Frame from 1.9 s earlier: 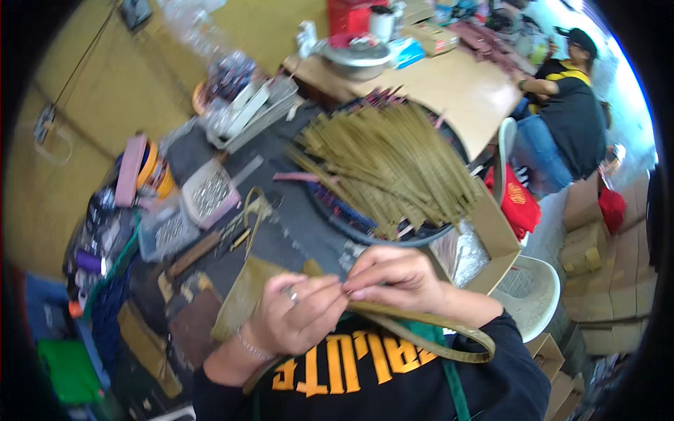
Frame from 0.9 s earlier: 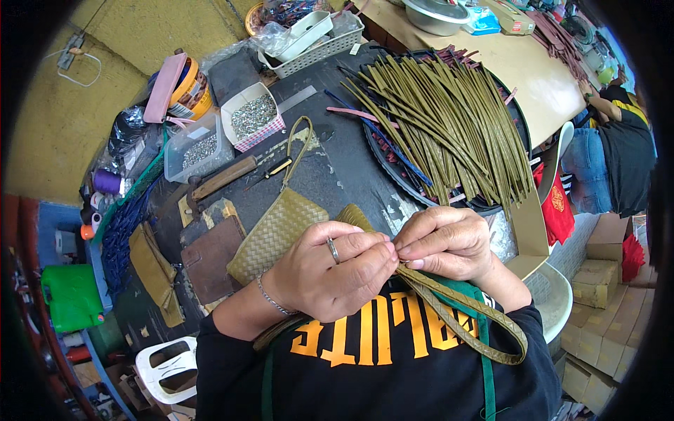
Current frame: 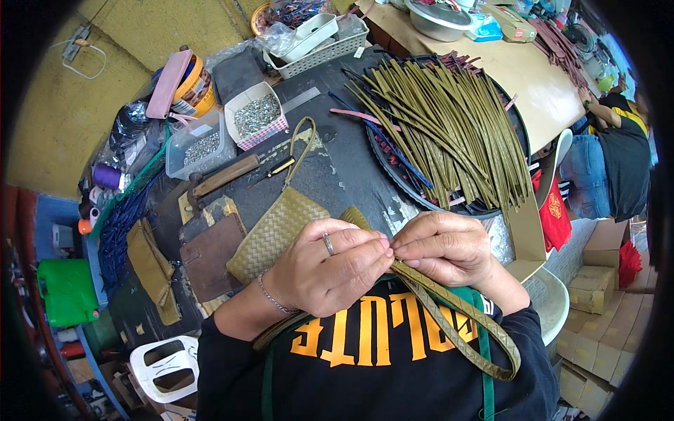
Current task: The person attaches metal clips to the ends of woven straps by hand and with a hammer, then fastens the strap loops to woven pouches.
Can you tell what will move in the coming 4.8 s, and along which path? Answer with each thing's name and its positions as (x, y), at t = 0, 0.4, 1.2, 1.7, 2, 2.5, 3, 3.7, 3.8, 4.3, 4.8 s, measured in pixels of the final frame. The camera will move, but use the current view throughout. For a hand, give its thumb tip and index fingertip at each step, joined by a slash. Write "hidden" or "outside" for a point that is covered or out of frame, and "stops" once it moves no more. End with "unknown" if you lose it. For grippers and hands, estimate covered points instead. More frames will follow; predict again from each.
olive woven pouch: (276, 330) (281, 323) (285, 323) (304, 298) (301, 298) (322, 290) (313, 294) (321, 297) (323, 285) (294, 243) (294, 243)
olive strap loop: (461, 316) (482, 233) (425, 145) (396, 126) (398, 131) (406, 133) (312, 143) (312, 127) (326, 102) (249, 170) (249, 170)
olive woven pouch: (148, 261) (148, 261) (148, 261) (148, 261) (148, 261) (148, 261) (148, 261) (148, 261) (148, 261) (148, 261) (120, 243)
left hand: (378, 266)/(382, 256) (370, 241)/(378, 230) (356, 221)/(349, 197) (360, 216)/(362, 213) (365, 217)/(366, 230) (362, 218)/(375, 220) (304, 230)/(323, 235) (303, 229)/(318, 216) (280, 230)/(294, 209) (159, 280)/(173, 280) (119, 255)/(118, 251)
right hand: (407, 259)/(404, 249) (387, 248)/(393, 225) (360, 214)/(357, 200) (369, 210)/(370, 195) (377, 203)/(365, 177) (370, 214)/(370, 187) (304, 191)/(291, 189) (304, 209)/(300, 195) (307, 200)/(296, 180) (315, 171)/(313, 144) (357, 201)/(352, 179)

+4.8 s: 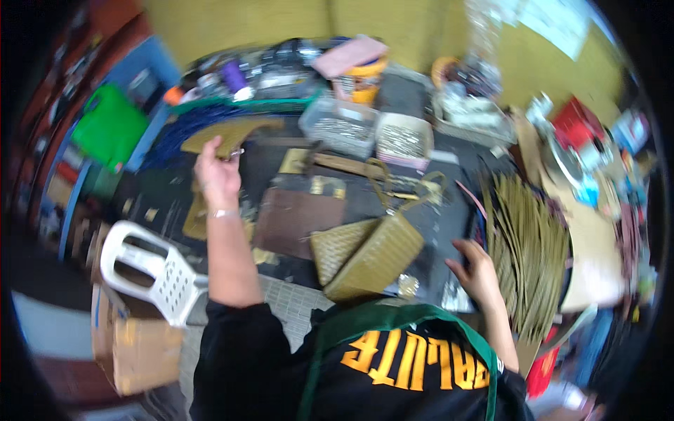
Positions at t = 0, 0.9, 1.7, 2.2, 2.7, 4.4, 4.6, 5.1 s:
olive woven pouch: (226, 135) (468, 203) (368, 321) (368, 313) (365, 313) (381, 307) (377, 309) (366, 310)
left hand: (218, 143)/(218, 139) (395, 273)/(397, 199) (457, 303)/(447, 292) (442, 298)/(438, 284) (444, 296)/(435, 297) (469, 289)/(475, 288) (469, 286)/(474, 287) (458, 286)/(457, 293)
right hand: (449, 264)/(456, 246) (477, 279)/(478, 267) (459, 292)/(464, 271) (464, 280)/(457, 277) (457, 279)/(452, 281) (536, 260)/(538, 253) (524, 262)/(527, 253) (551, 250)/(554, 243)

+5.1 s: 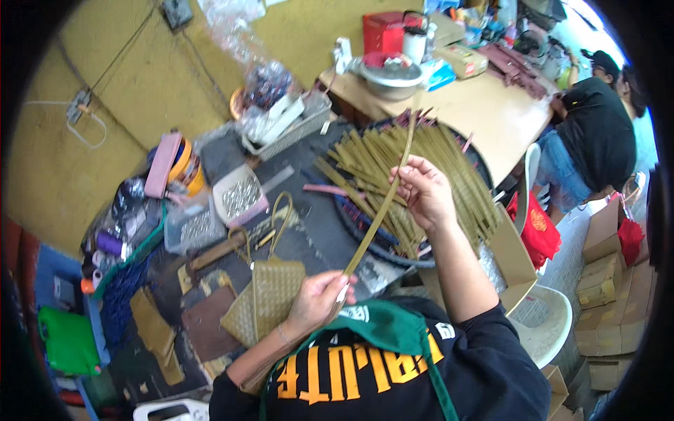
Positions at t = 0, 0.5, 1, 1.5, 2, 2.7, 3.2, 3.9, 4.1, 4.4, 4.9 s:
olive woven pouch: (284, 356) (271, 360) (269, 365) (290, 352) (288, 353) (289, 347) (288, 347) (286, 359) stops
olive woven strap: (392, 192) (392, 178) (399, 169) (374, 185) (377, 181) (383, 191) (386, 192) (381, 217) (382, 221) (374, 228) (377, 225)
left hand: (345, 278)/(356, 281) (335, 281)/(345, 287) (325, 277)/(341, 286) (367, 269)/(376, 273) (365, 271)/(373, 277) (350, 280)/(357, 287) (350, 283)/(359, 288) (352, 289)/(356, 269) (343, 284)/(336, 256) (341, 284)/(330, 257) (341, 285)/(331, 268)
right hand: (404, 170)/(405, 160) (400, 155)/(405, 146) (407, 152)/(414, 145) (380, 187)/(378, 182) (382, 190)/(381, 185) (392, 166)/(396, 160) (394, 169)/(399, 162) (369, 245)/(366, 241) (367, 254)/(366, 244) (359, 263)/(358, 253) (350, 274)/(351, 261)

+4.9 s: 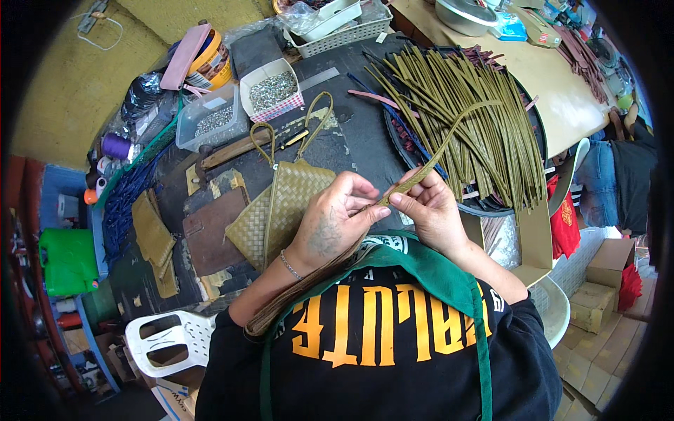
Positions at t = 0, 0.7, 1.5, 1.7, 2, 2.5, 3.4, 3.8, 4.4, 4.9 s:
olive woven pouch: (297, 289) (299, 295) (277, 292) (273, 288) (275, 300) (292, 272) (293, 285) (298, 286) (279, 307) (271, 309)
olive woven strap: (440, 149) (426, 163) (370, 186) (366, 183) (370, 185) (367, 114) (385, 126) (403, 135) (502, 166) (448, 223)
small metal rivet: hidden hidden hidden hidden hidden (381, 158) (378, 184) (398, 199) hidden hidden
left hand: (382, 209)/(374, 185) (383, 217)/(381, 213) (356, 209)/(358, 206) (353, 208)/(356, 205) (355, 210)/(359, 210) (358, 170)/(360, 168) (377, 193)/(373, 183) (392, 206)/(389, 199) (389, 242)/(393, 230) (350, 210)/(355, 200)
right hand: (395, 198)/(400, 183) (439, 134)/(436, 123) (291, 112)/(294, 103) (283, 110)/(291, 102) (282, 88)/(286, 87) (389, 154)/(382, 148) (382, 181)/(388, 177) (392, 175)/(390, 149) (430, 101)/(429, 94) (387, 198)/(391, 184)

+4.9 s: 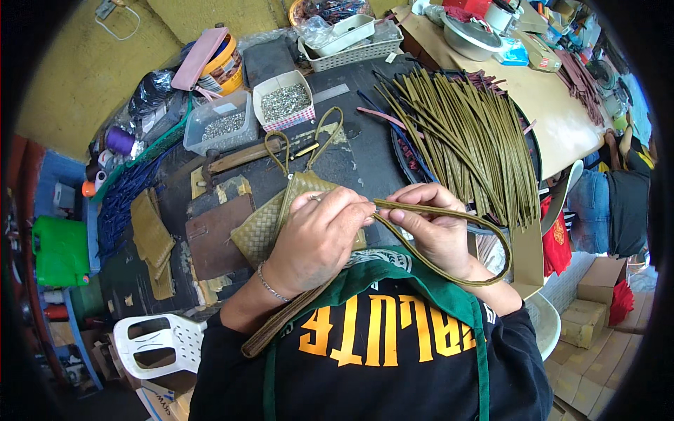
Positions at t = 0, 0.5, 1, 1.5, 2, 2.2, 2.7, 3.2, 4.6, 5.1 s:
olive woven pouch: (284, 315) (285, 317) (285, 319) (285, 319) (285, 316) (285, 315) (287, 311) (291, 321) (253, 323) (287, 329)
olive woven strap: (453, 238) (448, 247) (453, 245) (454, 251) (464, 222) (465, 227) (464, 223) (442, 229) (374, 199) (470, 262)
small metal rivet cap: hidden hidden hidden hidden hidden hidden hidden hidden (250, 125) (403, 222)
left hand: (364, 223)/(370, 213) (366, 228)/(367, 218) (370, 242)/(372, 233) (373, 241)/(371, 232) (374, 234)/(374, 222) (377, 234)/(376, 219) (380, 234)/(376, 222) (350, 236)/(348, 227) (301, 245)/(296, 229) (382, 243)/(391, 233)
right hand: (398, 214)/(403, 200) (390, 225)/(395, 212) (397, 230)/(404, 215) (398, 236)/(404, 224) (388, 232)/(397, 219) (391, 228)/(400, 216) (394, 229)/(402, 213) (363, 235)/(362, 219) (257, 122)/(250, 122) (407, 224)/(402, 216)

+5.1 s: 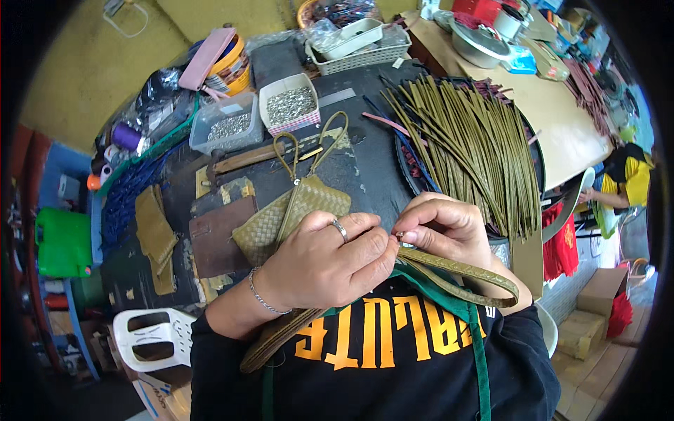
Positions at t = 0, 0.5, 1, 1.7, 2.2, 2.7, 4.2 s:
olive woven pouch: (282, 334) (276, 336) (275, 337) (293, 335) (294, 332) (295, 326) (292, 326)
olive woven strap: (463, 277) (464, 289) (463, 292) (486, 265) (478, 218) (420, 150) (386, 158)
small metal rivet cap: (399, 235) (398, 251) hidden hidden hidden hidden hidden
left hand: (377, 254)/(387, 245) (377, 264)/(385, 252) (376, 267)/(383, 256) (370, 260)/(379, 244) (363, 253)/(367, 235) (343, 233)/(349, 207) (360, 240)/(356, 230)
right hand: (403, 237)/(398, 228) (405, 255)/(401, 247) (403, 263)/(398, 256) (387, 269)/(390, 245) (377, 251)/(381, 232) (357, 226)/(354, 215) (368, 222)/(360, 217)

